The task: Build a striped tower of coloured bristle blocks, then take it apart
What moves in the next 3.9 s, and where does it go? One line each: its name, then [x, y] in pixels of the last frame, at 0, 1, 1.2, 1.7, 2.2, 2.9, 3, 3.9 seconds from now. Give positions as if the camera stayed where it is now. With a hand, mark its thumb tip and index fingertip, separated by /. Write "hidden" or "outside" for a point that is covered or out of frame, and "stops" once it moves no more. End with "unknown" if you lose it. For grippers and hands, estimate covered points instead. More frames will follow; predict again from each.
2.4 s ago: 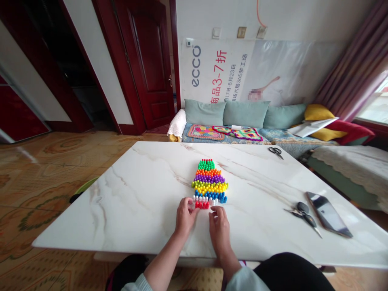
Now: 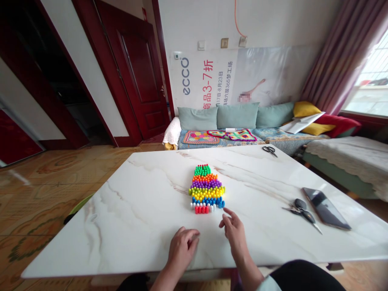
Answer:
bunch of coloured bristle blocks: [207, 189] [207, 189] [207, 189] [207, 189] [207, 189] [207, 189] [207, 189] [194, 188]
red bristle block: [202, 209] [202, 209] [202, 209] [202, 209] [202, 209] [202, 209] [202, 209] [188, 222]
left hand: [195, 239]/[199, 235] [178, 209]/[174, 203] [186, 211]/[182, 202] [186, 215]/[187, 208] [185, 216]/[188, 209] [186, 216]/[188, 209] [185, 216]/[187, 208] [182, 211]/[180, 195]
right hand: [224, 213]/[224, 210] [230, 215]/[231, 205] [230, 214]/[231, 205] [230, 214]/[231, 205] [230, 214]/[231, 204] [229, 215]/[231, 205] [229, 215]/[231, 205] [188, 196]/[191, 189]

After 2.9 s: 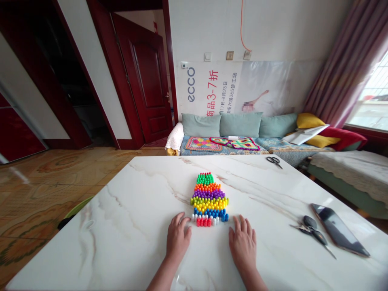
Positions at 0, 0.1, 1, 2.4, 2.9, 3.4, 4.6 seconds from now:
bunch of coloured bristle blocks: [209, 200] [209, 200] [196, 197] [171, 201] [166, 203] stops
red bristle block: [204, 222] [204, 222] [189, 234] [170, 234] stops
left hand: [186, 227]/[189, 219] [186, 227]/[189, 218] [183, 221]/[182, 204] [202, 246]/[205, 235] unknown
right hand: [233, 228]/[234, 218] [233, 229]/[234, 218] [190, 206]/[193, 198] [184, 184]/[185, 181] [195, 171]/[195, 170] [175, 177]/[175, 177] [198, 216]/[200, 203]

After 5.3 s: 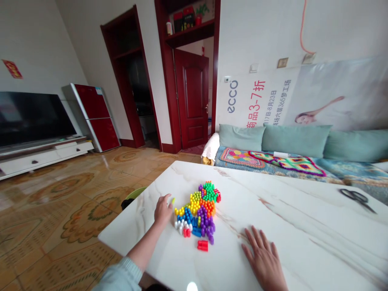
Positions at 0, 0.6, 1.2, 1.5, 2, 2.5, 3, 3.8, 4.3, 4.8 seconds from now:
bunch of coloured bristle blocks: [199, 212] [202, 211] [201, 207] [202, 210] [201, 209] [209, 205] [217, 215] [220, 214] [234, 224] [236, 230]
left hand: [170, 204]/[171, 196] [186, 200]/[190, 198] [227, 209]/[224, 196] [187, 212]/[184, 200] [190, 211]/[182, 204] [215, 208]/[211, 200] [222, 237]/[215, 221] [207, 193]/[208, 191] [232, 197]/[236, 197] unknown
right hand: [245, 245]/[246, 230] [244, 245]/[246, 230] [244, 244]/[246, 230] [247, 242]/[249, 230] [210, 208]/[214, 202] [225, 210]/[225, 204] [244, 245]/[250, 235] [241, 205]/[242, 200] [248, 201]/[245, 198] [262, 200]/[258, 195]

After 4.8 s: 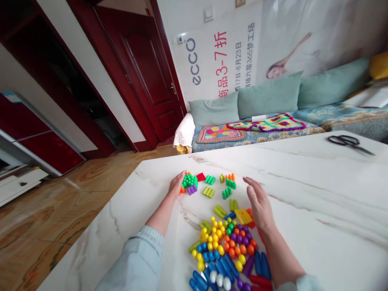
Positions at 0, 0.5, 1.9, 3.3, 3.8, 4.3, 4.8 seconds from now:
bunch of coloured bristle blocks: [223, 238] [230, 236] [220, 250] [213, 247] [216, 259] [204, 270] [221, 273]
small purple block: hidden hidden hidden [167, 184] [167, 184] [167, 184] [188, 198]
right hand: [247, 188]/[242, 180] [241, 186]/[236, 181] [222, 218]/[216, 200] unknown

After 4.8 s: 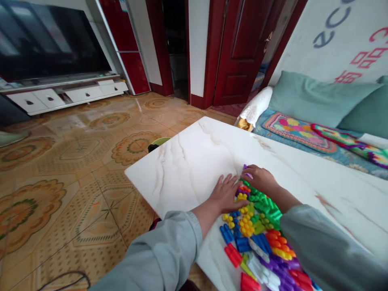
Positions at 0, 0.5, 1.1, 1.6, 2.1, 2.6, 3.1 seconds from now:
small purple block: [247, 171] [253, 178] stops
left hand: [250, 203]/[243, 182] [247, 199]/[242, 182] [244, 197]/[241, 181] stops
right hand: [242, 175]/[242, 173] [293, 248]/[288, 225] [299, 271]/[297, 244] stops

